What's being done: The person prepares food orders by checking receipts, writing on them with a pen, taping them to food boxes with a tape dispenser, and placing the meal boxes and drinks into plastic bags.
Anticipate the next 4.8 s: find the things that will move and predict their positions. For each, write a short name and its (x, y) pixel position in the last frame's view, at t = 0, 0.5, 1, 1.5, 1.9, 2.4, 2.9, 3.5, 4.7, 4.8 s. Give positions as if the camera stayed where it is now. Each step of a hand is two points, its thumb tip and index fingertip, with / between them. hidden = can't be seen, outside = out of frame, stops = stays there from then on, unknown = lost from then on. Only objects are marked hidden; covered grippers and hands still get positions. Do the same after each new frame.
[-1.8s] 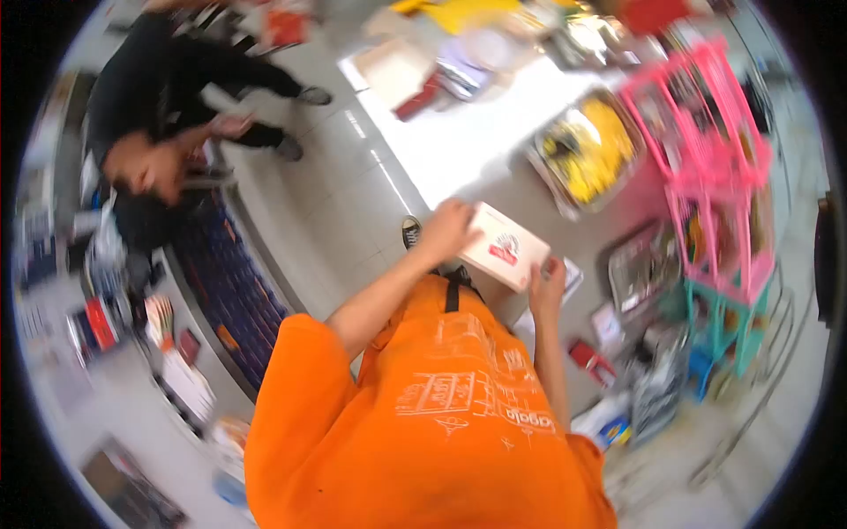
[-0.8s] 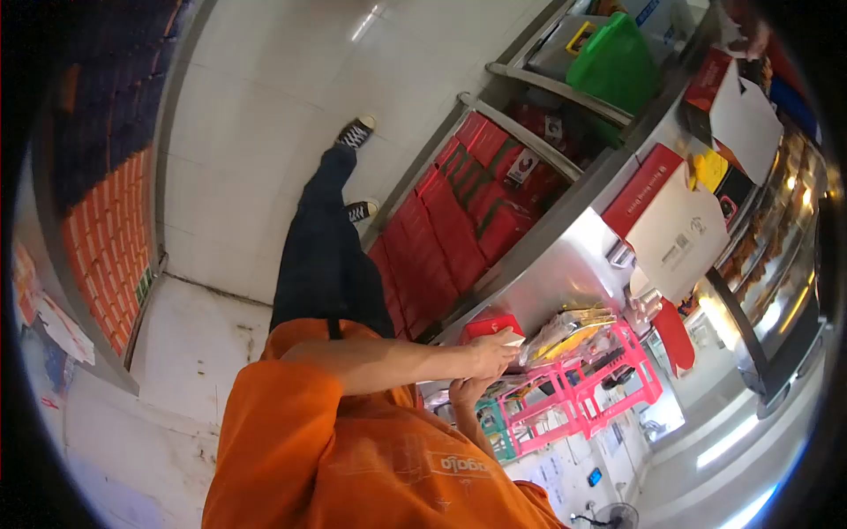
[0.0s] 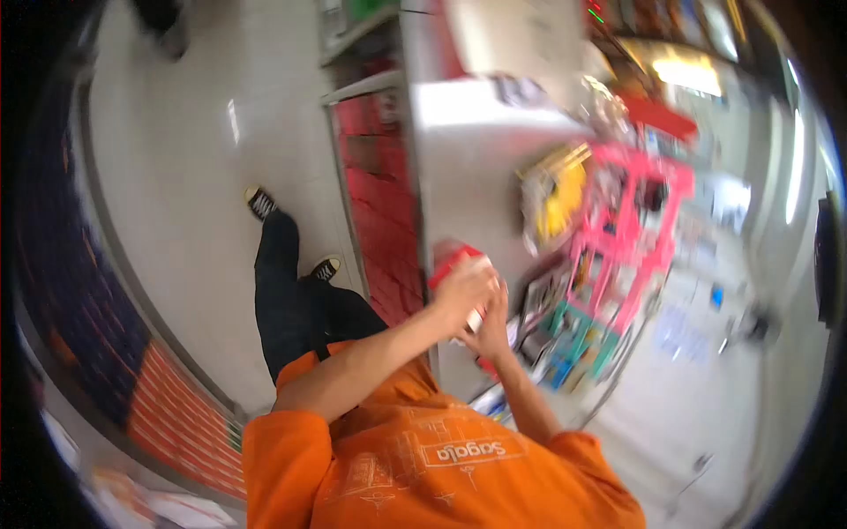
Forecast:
red and cream meal box: (458, 275) (478, 301) (476, 297) (482, 287) (481, 286) (471, 272) (471, 272) (471, 272) (468, 336) (472, 326)
white paper receipt: (481, 318) (481, 318) (481, 318) (481, 318) (481, 318) (478, 324) (512, 325) (472, 312) (457, 345) (457, 338)
left hand: (469, 306)/(485, 286) (488, 347)/(526, 326) (492, 349)/(523, 326) (497, 328)/(532, 307) (504, 325)/(528, 300) (505, 320)/(524, 308) (535, 342)/(532, 327) (474, 342)/(469, 333) (480, 322)/(483, 313) (491, 305)/(492, 296)
right hand: (455, 326)/(493, 285) (496, 388)/(503, 382) (507, 379)/(505, 373) (490, 336)/(479, 334) (480, 318)/(472, 316) (507, 379)/(499, 375) (522, 373)/(522, 368) (531, 291)/(533, 288) (509, 356)/(508, 334) (506, 346)/(507, 329)

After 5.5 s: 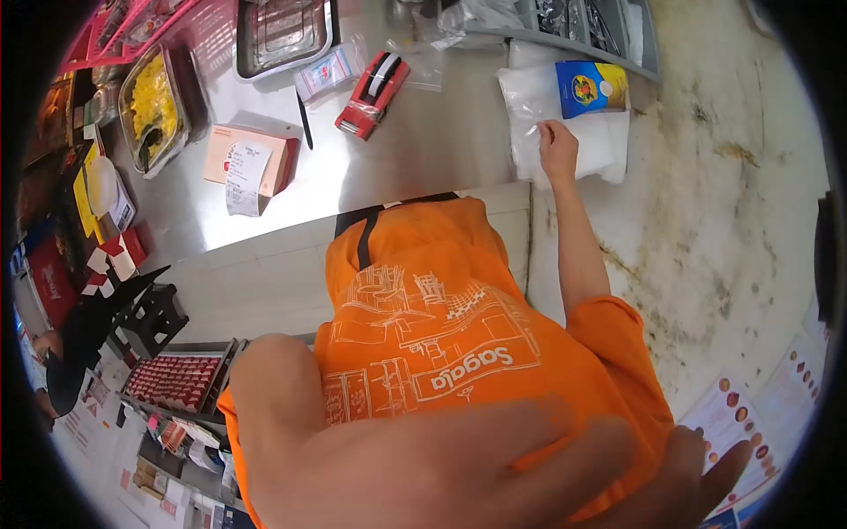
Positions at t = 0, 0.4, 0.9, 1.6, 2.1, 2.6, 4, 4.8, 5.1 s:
clear plastic bag: (532, 119) (580, 153) (464, 243) (320, 306) (339, 310) (310, 322) (407, 254) (392, 163) (389, 169)
left hand: (513, 401)/(537, 367) (606, 341)/(650, 281) (260, 300)/(332, 200) (335, 308)/(350, 307) (287, 287)/(289, 304) (276, 355)/(266, 352) (309, 310)/(337, 282) (336, 205)/(352, 185) (333, 198)/(347, 187)
right hand: (540, 127)/(546, 131) (635, 172)/(611, 180) (692, 197)/(671, 205) (338, 315)/(345, 306) (400, 334)/(400, 346) (333, 304)/(337, 302) (503, 156)/(502, 179) (458, 50)/(458, 43) (408, 211)/(412, 199)

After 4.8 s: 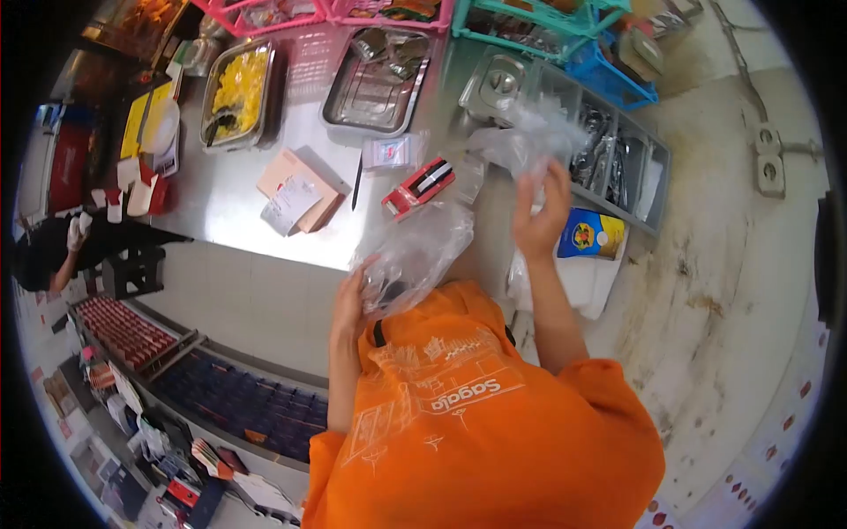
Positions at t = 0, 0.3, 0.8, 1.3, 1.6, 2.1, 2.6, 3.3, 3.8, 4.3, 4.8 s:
red and cream meal box: (300, 190) (300, 190) (295, 186) (298, 189) (307, 186) (409, 173) (413, 237) (395, 259) (398, 257) (391, 257) (394, 266)
white paper receipt: (290, 205) (290, 205) (297, 194) (306, 199) (312, 197) (400, 192) (416, 282) (405, 257) stops
clear plastic bag: (416, 251) (410, 255) (357, 260) (357, 260) (357, 260) (393, 271) (401, 281) (393, 255) (405, 254) (391, 251) (396, 264)
left hand: (363, 266)/(380, 257) (362, 260)/(373, 255) (298, 202)/(282, 209) (262, 214)/(281, 208) (278, 208)/(309, 203) (341, 211)/(337, 197) (361, 235)/(363, 241) (364, 271)/(349, 266) (346, 284)/(336, 292) (373, 300)/(366, 286) (318, 273)/(325, 271)
right hand: (498, 191)/(500, 185) (413, 293)/(418, 285) (297, 191)/(313, 177) (310, 191)/(312, 189) (310, 199)/(302, 187) (424, 204)/(417, 169) (451, 259)/(425, 210) (429, 237)/(438, 237) (449, 236)/(458, 229) (400, 282)/(381, 250) (442, 288)/(445, 259)

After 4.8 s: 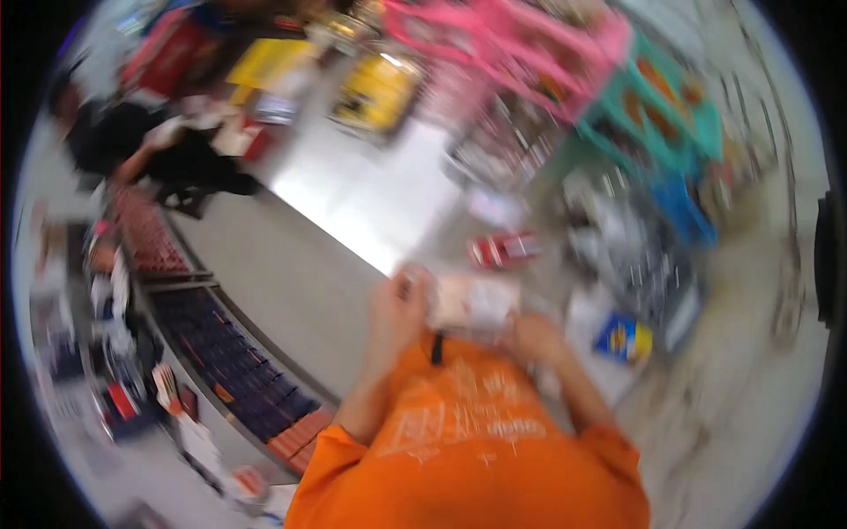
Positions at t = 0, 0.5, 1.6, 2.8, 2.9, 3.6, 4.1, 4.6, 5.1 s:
red and cream meal box: (474, 303) (504, 303) (503, 318) (385, 332) (353, 333) (230, 334) (204, 282) (164, 271) (170, 266)
white paper receipt: (487, 303) (510, 309) hidden (383, 336) (353, 337) (238, 333) hidden hidden hidden
clear plastic bag: (466, 303) (484, 311) (473, 309) (368, 309) (346, 307) (249, 338) (221, 306) (206, 280) (188, 291)
left hand: (426, 279)/(428, 280) (453, 306)/(463, 270) (492, 322)/(493, 312) (359, 312)/(367, 313) (339, 312)/(342, 307) (226, 328)/(230, 329) (202, 288)/(206, 290) (174, 262)/(172, 255) (164, 279)/(161, 272)
right hand: (501, 338)/(511, 315) (538, 332)/(549, 307) (643, 214)/(640, 209) (592, 198)/(590, 200) (448, 251)/(451, 249) (222, 326)/(226, 321) (191, 278)/(193, 278) (166, 263)/(165, 264) (165, 273)/(163, 275)

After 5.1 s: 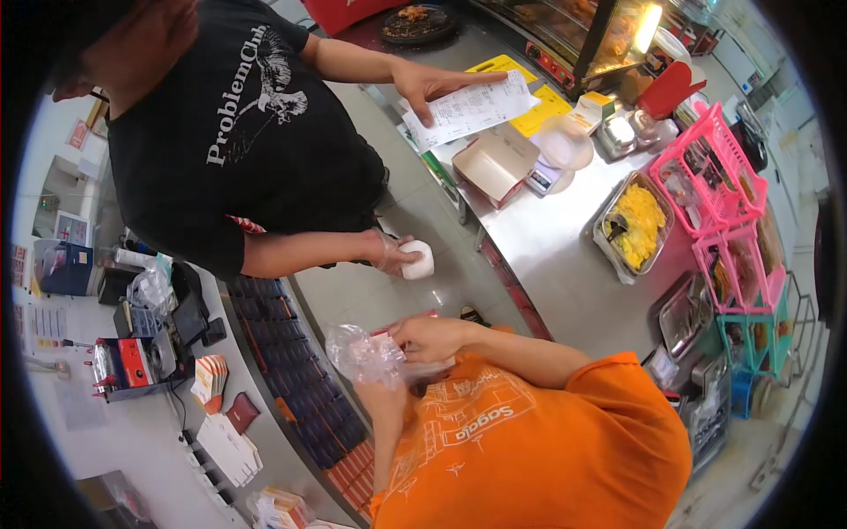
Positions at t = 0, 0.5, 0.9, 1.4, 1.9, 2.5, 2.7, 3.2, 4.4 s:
red and cream meal box: (413, 350) (393, 363) (369, 351) (353, 342) (362, 352) (375, 360) (374, 366) (389, 386) outside
white paper receipt: hidden hidden (363, 348) (355, 344) (368, 352) (383, 356) (384, 360) (398, 381) hidden
clear plastic bag: (377, 357) (355, 363) (338, 374) (345, 378) (363, 388) (385, 388) (400, 397) (415, 416) outside
left hand: (390, 362)/(382, 347) (362, 370)/(359, 366) (345, 365)/(347, 359) (364, 368)/(357, 364) (383, 378)/(379, 376) (410, 392)/(399, 380) (412, 398)/(401, 384) (430, 415)/(412, 403) outside/(340, 526)
right hand: (405, 362)/(392, 359) (377, 371)/(377, 367) (380, 387)/(362, 380) (374, 372)/(378, 372) (386, 377)/(393, 378) (401, 382)/(408, 382) (416, 385)/(419, 385) (431, 405)/(429, 402) outside

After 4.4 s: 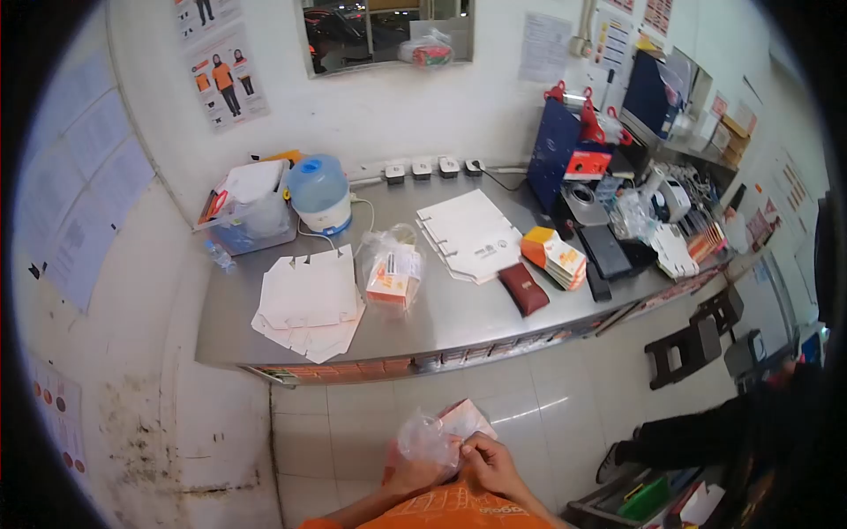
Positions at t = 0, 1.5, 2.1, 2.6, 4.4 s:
red and cream meal box: (457, 430) (399, 216) (384, 68) (388, 61) hidden
clear plastic bag: (434, 440) (395, 202) (384, 60) (387, 57) hidden
left hand: (455, 452)/(454, 445) (397, 190)/(397, 199) (279, 89)/(308, 81) (267, 119)/(304, 108) (734, 178)/(735, 165)
right hand: (466, 449)/(465, 456) (446, 199)/(450, 187) (398, 62)/(398, 68) (393, 49)/(408, 59) (678, 265)/(677, 267)

